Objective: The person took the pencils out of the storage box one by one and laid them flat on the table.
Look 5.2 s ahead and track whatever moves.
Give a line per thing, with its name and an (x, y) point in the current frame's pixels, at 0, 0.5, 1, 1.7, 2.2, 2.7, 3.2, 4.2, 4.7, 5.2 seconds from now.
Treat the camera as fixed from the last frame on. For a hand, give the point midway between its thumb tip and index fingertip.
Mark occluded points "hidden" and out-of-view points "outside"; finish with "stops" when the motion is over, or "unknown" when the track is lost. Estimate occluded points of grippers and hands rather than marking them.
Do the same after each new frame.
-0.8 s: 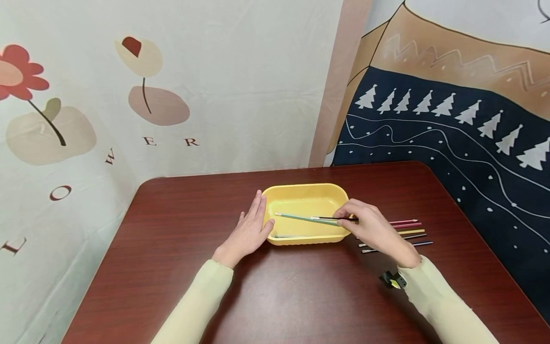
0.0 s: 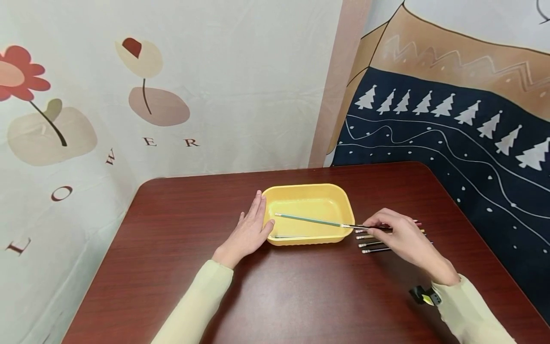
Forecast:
black paintbrush: (378, 227) (391, 239) (397, 246) (402, 254) stops
right hand: (359, 231) (374, 241) (383, 249) (382, 256) (383, 257) (383, 258) (382, 258) (378, 253) (364, 234) (335, 220)

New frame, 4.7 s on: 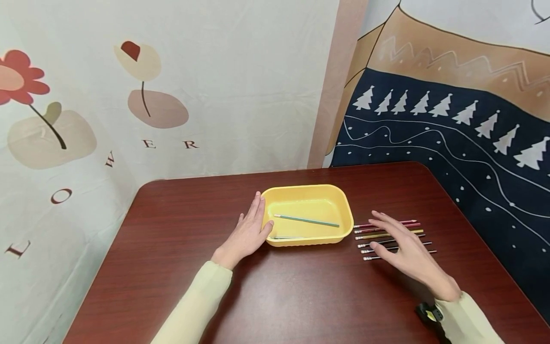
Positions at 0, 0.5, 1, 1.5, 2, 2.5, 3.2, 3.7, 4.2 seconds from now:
right hand: (363, 234) (334, 221) (304, 214) (292, 211) (287, 216) (288, 220) (290, 222) (289, 222) (290, 217)

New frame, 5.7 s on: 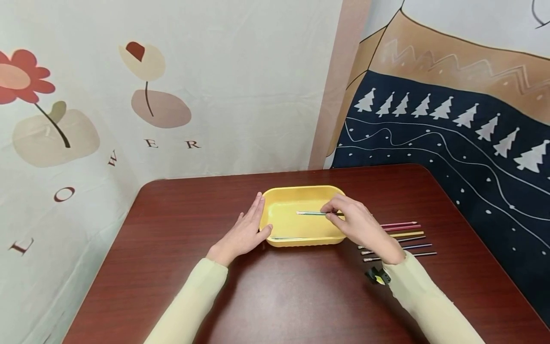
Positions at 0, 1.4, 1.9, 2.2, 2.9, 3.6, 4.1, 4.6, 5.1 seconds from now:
dark green paintbrush: (332, 214) (373, 235) (387, 246) (395, 251) (405, 260) stops
right hand: (318, 216) (356, 238) (369, 248) (377, 253) (387, 264) (388, 266) (388, 266) (387, 266) (383, 258)

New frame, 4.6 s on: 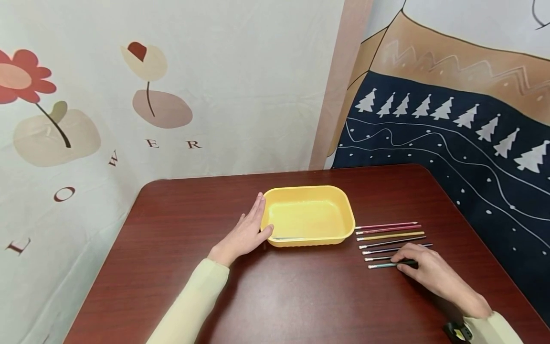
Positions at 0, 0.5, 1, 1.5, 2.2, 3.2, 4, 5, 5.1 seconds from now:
light teal paintbrush: (306, 239) (306, 239) (306, 239) (306, 239) (306, 239) (306, 239) (305, 236) (306, 226) (306, 226)
right hand: (388, 266) (384, 258) (367, 241) (336, 226) (297, 217) (276, 232) (286, 236) (289, 229) (289, 230)

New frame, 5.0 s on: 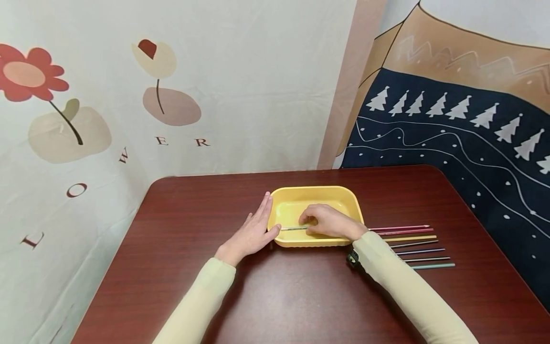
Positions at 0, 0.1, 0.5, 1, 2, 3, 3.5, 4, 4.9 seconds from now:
light teal paintbrush: (314, 226) (314, 226) (314, 226) (314, 217) (336, 213) (383, 235) (400, 251) (415, 264) (422, 275)
right hand: (296, 229) (296, 230) (297, 230) (300, 220) (322, 217) (365, 237) (381, 253) (396, 266) (404, 277)

